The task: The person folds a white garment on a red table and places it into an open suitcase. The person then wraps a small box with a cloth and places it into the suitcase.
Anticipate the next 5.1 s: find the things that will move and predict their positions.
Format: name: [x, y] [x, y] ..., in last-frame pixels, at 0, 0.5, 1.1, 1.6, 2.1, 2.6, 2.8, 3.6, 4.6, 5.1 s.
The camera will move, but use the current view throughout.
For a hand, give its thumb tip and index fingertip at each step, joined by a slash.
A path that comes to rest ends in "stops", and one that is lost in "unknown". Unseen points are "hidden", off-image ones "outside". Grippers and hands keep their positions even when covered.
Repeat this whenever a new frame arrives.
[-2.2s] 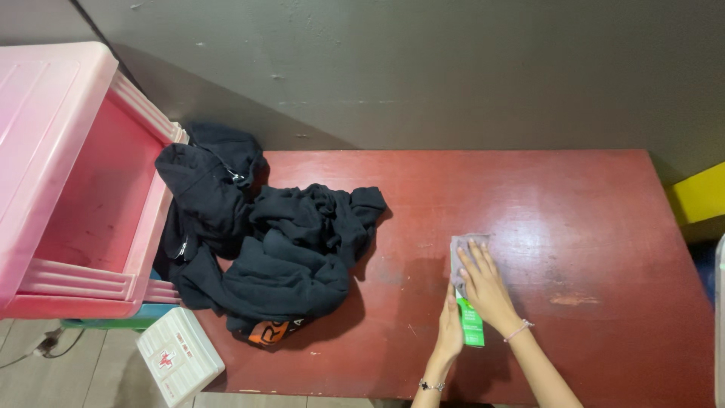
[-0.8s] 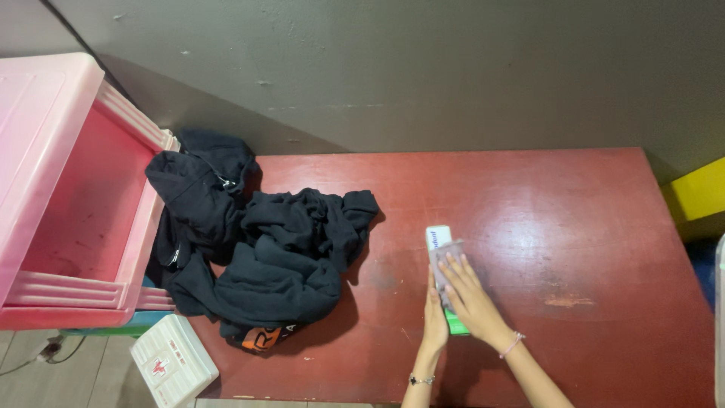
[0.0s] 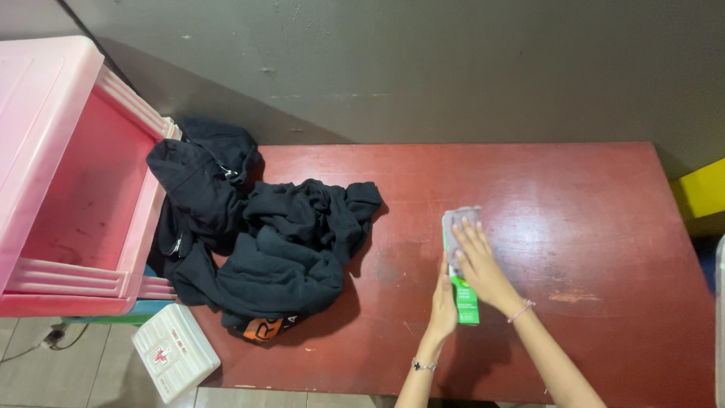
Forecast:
green and white Pepsodent toothpaste box: [461, 269] [454, 229] [387, 228] [334, 227] [375, 208] [441, 190] [456, 188] [462, 215] [472, 228] [468, 229]
small gray cloth: [463, 238] [463, 227] [397, 246] [405, 251] [420, 228] [455, 209] [465, 205] [472, 226] [480, 229] [475, 232]
left hand: [445, 276]/[445, 253] [437, 240]/[439, 214] [371, 243]/[371, 218] [318, 247]/[318, 222] [370, 221]/[358, 197] [433, 205]/[423, 178] [443, 206]/[440, 177] [447, 223]/[449, 203] [460, 238]/[459, 215] [457, 240]/[454, 217]
right hand: [457, 252]/[454, 226] [458, 249]/[453, 217] [405, 268]/[394, 238] [413, 256]/[402, 230] [429, 235]/[421, 208] [458, 221]/[452, 193] [458, 225]/[453, 195] [461, 244]/[460, 216] [472, 246]/[470, 216] [468, 250]/[475, 218]

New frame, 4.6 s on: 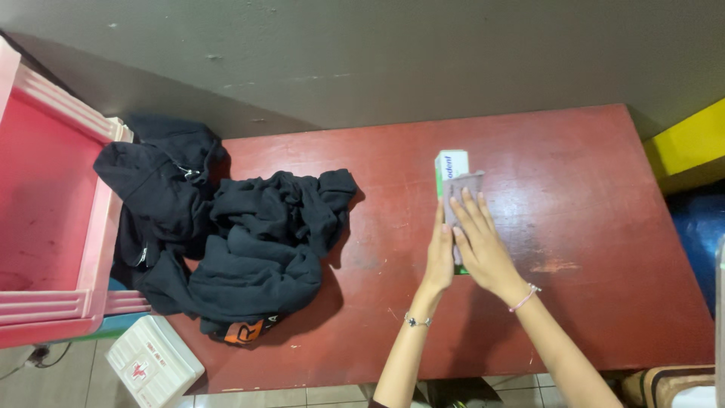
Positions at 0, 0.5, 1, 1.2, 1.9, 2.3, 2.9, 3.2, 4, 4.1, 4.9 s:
green and white Pepsodent toothpaste box: [455, 212] [452, 214] [464, 219] [446, 218] [441, 225] [445, 239] [423, 235] [432, 234] [450, 234] [452, 235] [442, 241]
small gray cloth: [463, 213] [459, 217] [473, 208] [454, 225] [448, 235] [451, 228] [428, 241] [437, 233] [457, 239] [459, 238] [448, 251]
left hand: [443, 224]/[442, 199] [441, 227]/[437, 201] [452, 231]/[448, 206] [434, 231]/[433, 204] [434, 242]/[418, 212] [435, 253]/[423, 224] [411, 250]/[407, 222] [422, 247]/[416, 220] [432, 245]/[436, 220] [432, 245]/[438, 219] [424, 251]/[429, 227]
right hand: [456, 231]/[453, 200] [453, 236]/[458, 202] [460, 226]/[463, 192] [448, 245]/[447, 211] [444, 252]/[440, 220] [445, 243]/[443, 207] [418, 259]/[416, 226] [427, 250]/[426, 215] [443, 255]/[446, 222] [445, 253]/[449, 219] [438, 268]/[437, 236]

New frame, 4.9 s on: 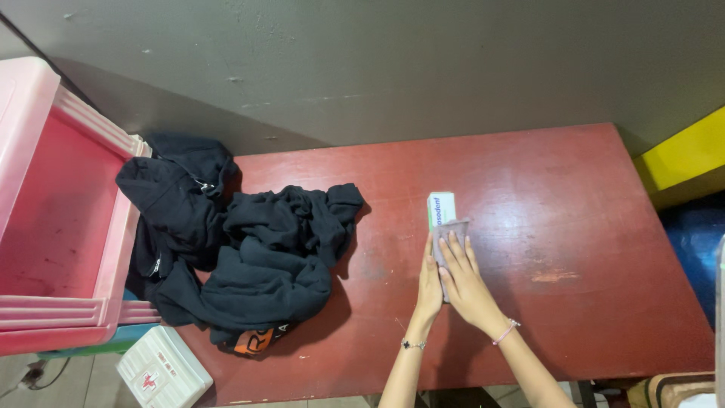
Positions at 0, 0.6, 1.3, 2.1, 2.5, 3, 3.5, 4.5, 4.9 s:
green and white Pepsodent toothpaste box: [445, 247] [457, 235] [472, 187] [507, 201] [588, 195] [624, 187] [538, 190] [483, 229] [462, 226]
small gray cloth: [452, 256] [464, 247] [482, 203] [524, 182] [618, 174] [655, 166] [560, 169] [491, 209] [471, 220]
left hand: [428, 256]/[432, 235] [442, 245]/[444, 222] [455, 201]/[457, 174] [492, 216]/[488, 187] [511, 222]/[487, 185] [505, 229]/[498, 201] [543, 229]/[511, 187] [481, 252]/[462, 216] [443, 240]/[444, 216]
right hand: [443, 272]/[441, 242] [455, 261]/[456, 229] [468, 224]/[469, 187] [507, 190]/[530, 155] [602, 181]/[634, 146] [640, 172]/[672, 135] [545, 174]/[564, 134] [483, 223]/[486, 190] [460, 244]/[458, 209]

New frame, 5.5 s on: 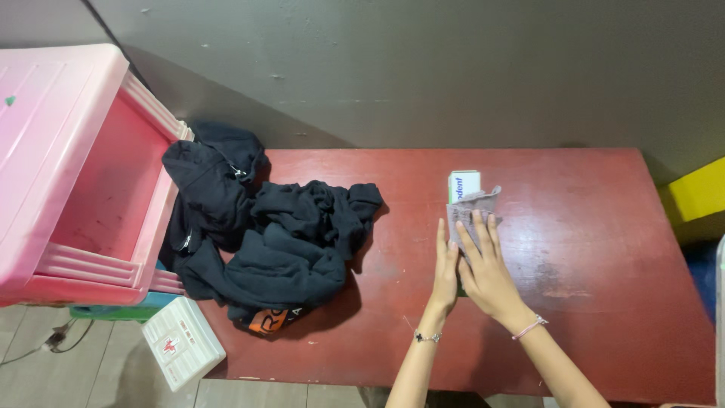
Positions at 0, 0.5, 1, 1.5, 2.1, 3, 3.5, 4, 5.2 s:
green and white Pepsodent toothpaste box: [466, 233] [464, 236] [462, 249] [461, 265] [461, 278] [480, 287] [480, 276] stops
small gray cloth: [472, 230] [470, 233] [467, 246] [467, 262] [465, 269] [489, 297] [487, 278] stops
left hand: [453, 243]/[443, 221] [458, 243]/[455, 228] [453, 254]/[454, 241] [443, 268]/[455, 256] [443, 279]/[453, 268] [481, 297]/[471, 277] [467, 282]/[472, 265] [463, 274]/[473, 264] [463, 272]/[473, 265]
right hand: [463, 261]/[459, 224] [462, 270]/[460, 229] [459, 271]/[463, 238] [454, 286]/[460, 256] [456, 285]/[460, 257] unknown

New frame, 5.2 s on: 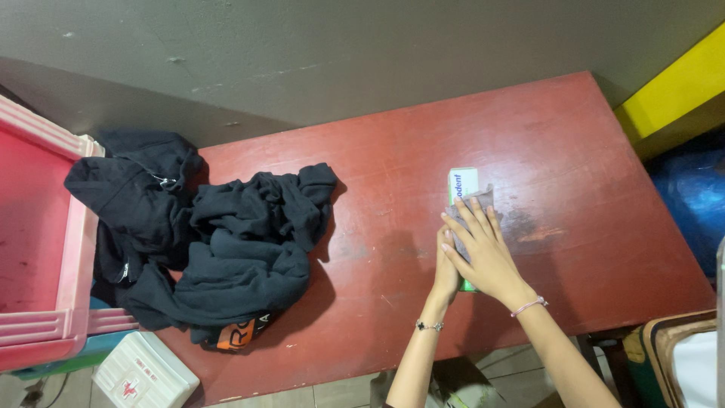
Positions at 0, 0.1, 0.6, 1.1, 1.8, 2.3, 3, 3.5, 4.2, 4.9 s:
green and white Pepsodent toothpaste box: [467, 229] [466, 229] [462, 229] [464, 232] [459, 218] [434, 207] [446, 207] [450, 211] [466, 221] [463, 229]
small gray cloth: [472, 228] [472, 228] [468, 228] [472, 230] [458, 211] [440, 229] [515, 161] [562, 130] [461, 202] [460, 226]
left hand: [447, 233]/[457, 222] [447, 232]/[457, 222] [442, 235]/[453, 221] [442, 234]/[454, 223] [436, 226]/[447, 210] [409, 215]/[426, 198] [426, 214]/[429, 200] [432, 215]/[435, 203] [438, 228]/[444, 213] [437, 237]/[449, 221]
right hand: [446, 247]/[444, 216] [446, 247]/[443, 216] [447, 240]/[445, 207] [451, 234]/[462, 200] [448, 217]/[444, 182] [431, 239]/[424, 202] [517, 155]/[518, 121] [561, 123]/[568, 85] [448, 216]/[447, 180] [460, 249]/[454, 213]

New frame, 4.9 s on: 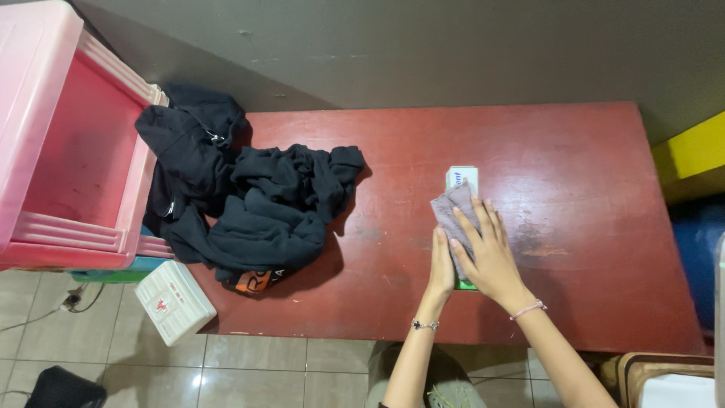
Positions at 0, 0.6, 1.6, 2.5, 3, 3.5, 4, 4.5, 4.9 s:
green and white Pepsodent toothpaste box: [464, 228] [459, 238] [426, 219] [419, 226] [424, 244] [419, 251] [415, 252] [411, 255] [422, 257]
small gray cloth: [459, 223] [453, 199] [437, 214] [419, 224] [442, 233] [426, 214] [421, 230] [417, 232] [432, 221]
left hand: [438, 230]/[453, 218] [438, 241]/[445, 228] [409, 217]/[413, 205] [408, 224]/[410, 205] [407, 238]/[412, 217] [403, 247]/[403, 218] [401, 246]/[390, 221] [398, 248]/[383, 226] [409, 252]/[395, 225]
right hand: [454, 243]/[456, 210] [442, 216]/[453, 183] [425, 215]/[444, 193] [418, 234]/[428, 204] [448, 232]/[446, 223] [415, 226]/[427, 196] [412, 239]/[426, 208] [407, 243]/[425, 211] [421, 227]/[441, 201]

